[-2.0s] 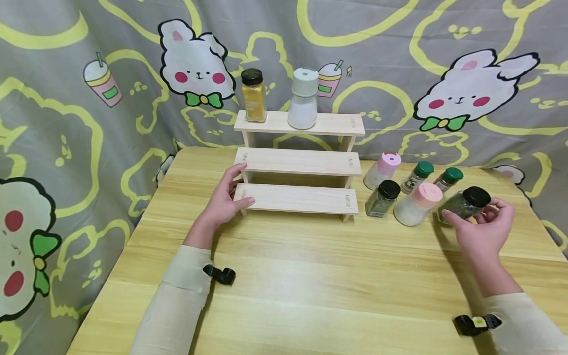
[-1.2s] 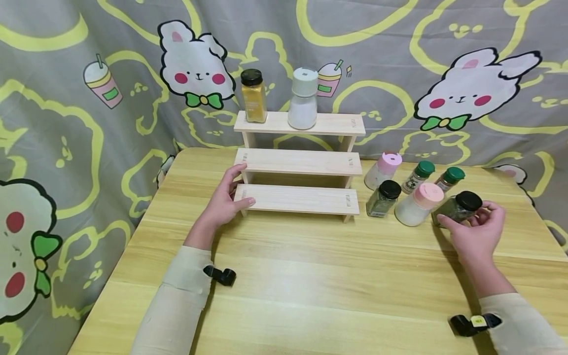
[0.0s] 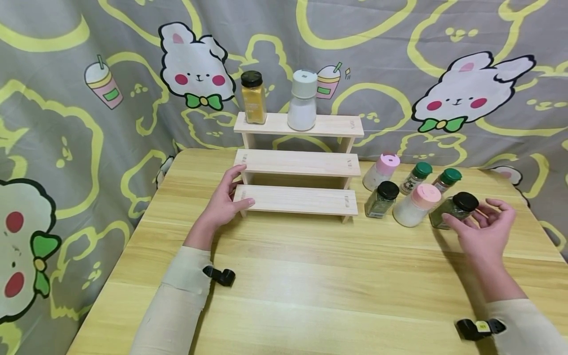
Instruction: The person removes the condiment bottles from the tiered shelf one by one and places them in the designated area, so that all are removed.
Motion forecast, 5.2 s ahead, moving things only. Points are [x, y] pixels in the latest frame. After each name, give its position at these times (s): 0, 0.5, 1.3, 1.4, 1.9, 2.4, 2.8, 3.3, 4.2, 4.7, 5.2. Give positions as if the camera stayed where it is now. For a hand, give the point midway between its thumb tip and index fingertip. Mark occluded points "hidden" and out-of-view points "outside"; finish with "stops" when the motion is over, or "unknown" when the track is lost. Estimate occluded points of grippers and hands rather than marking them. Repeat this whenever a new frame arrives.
right hand: [471, 208] [479, 205] [482, 183] [481, 180] [471, 167] [452, 153] [437, 144] [417, 135] [375, 122] [353, 112] [335, 103]

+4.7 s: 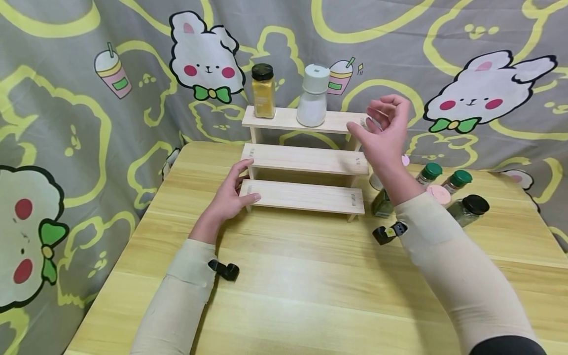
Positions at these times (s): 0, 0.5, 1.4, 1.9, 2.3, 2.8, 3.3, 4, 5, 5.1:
white shaker with pale green cap: [313, 97] [313, 97] [313, 97] [313, 96] [313, 96] [313, 96] [319, 101] [330, 110] [353, 132] [357, 137]
right hand: [366, 109] [347, 99] [320, 90] [317, 89] [316, 89] [317, 89] [322, 95] [332, 107] [360, 130] [363, 134]

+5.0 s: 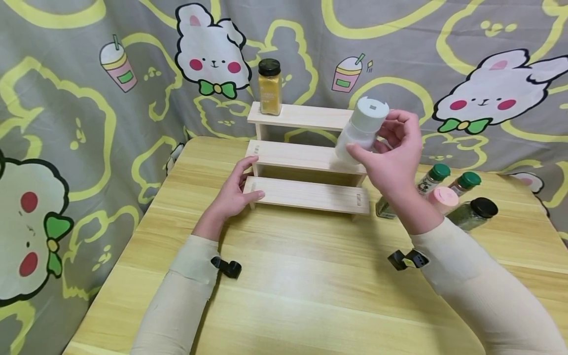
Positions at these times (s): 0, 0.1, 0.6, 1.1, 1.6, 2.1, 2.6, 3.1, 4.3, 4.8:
white shaker with pale green cap: [361, 131] [365, 136] [389, 157] [404, 173] [410, 193] [410, 207] [407, 220] [401, 229] [399, 236] [395, 241]
right hand: [369, 129] [372, 133] [396, 155] [411, 173] [418, 193] [419, 208] [414, 222] [407, 229] [405, 237] [416, 237]

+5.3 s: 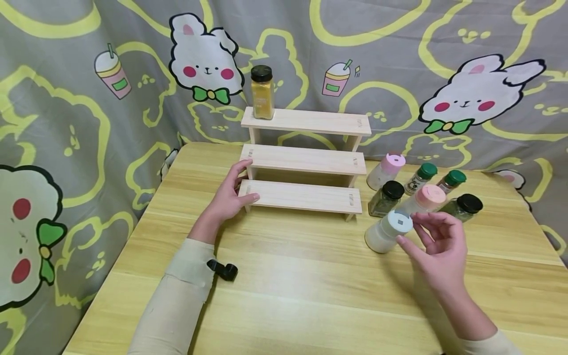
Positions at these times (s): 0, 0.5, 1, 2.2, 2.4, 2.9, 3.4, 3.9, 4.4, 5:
right hand: [419, 229] [424, 216] [419, 203] [381, 160] [370, 153] [348, 135] [329, 120] [313, 105] [296, 97] [276, 88]

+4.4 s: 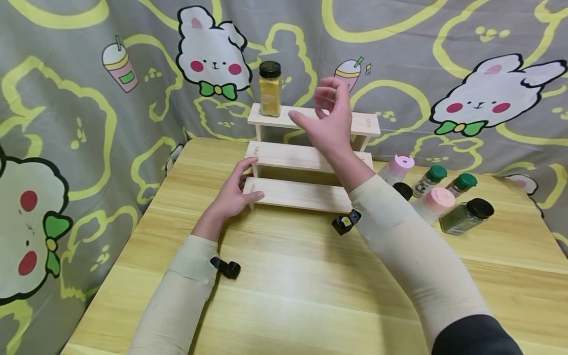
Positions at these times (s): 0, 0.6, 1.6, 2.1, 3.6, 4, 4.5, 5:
black-capped jar of yellow spice: [271, 90] [271, 90] [270, 88] [270, 89] [285, 98] [293, 102] [306, 110] [325, 116]
right hand: [305, 94] [285, 84] [268, 79] [269, 80] [282, 91] [290, 97] [306, 104] [324, 110]

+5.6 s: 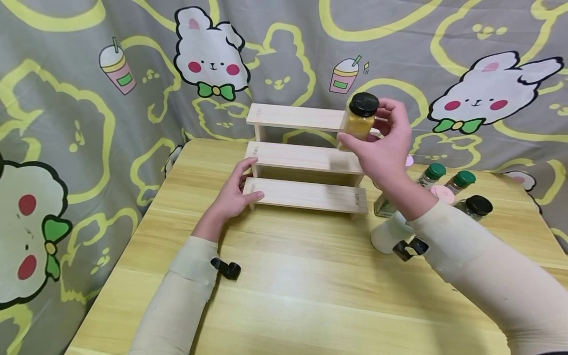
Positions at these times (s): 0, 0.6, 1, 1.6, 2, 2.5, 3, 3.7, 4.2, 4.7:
black-capped jar of yellow spice: [358, 122] [396, 138] [418, 152] [445, 174] [456, 191] [461, 211] [455, 223] [447, 235] [442, 240] [441, 240]
right hand: [357, 117] [397, 132] [420, 146] [450, 170] [460, 188] [464, 209] [459, 223] [450, 235] [446, 240] [444, 241]

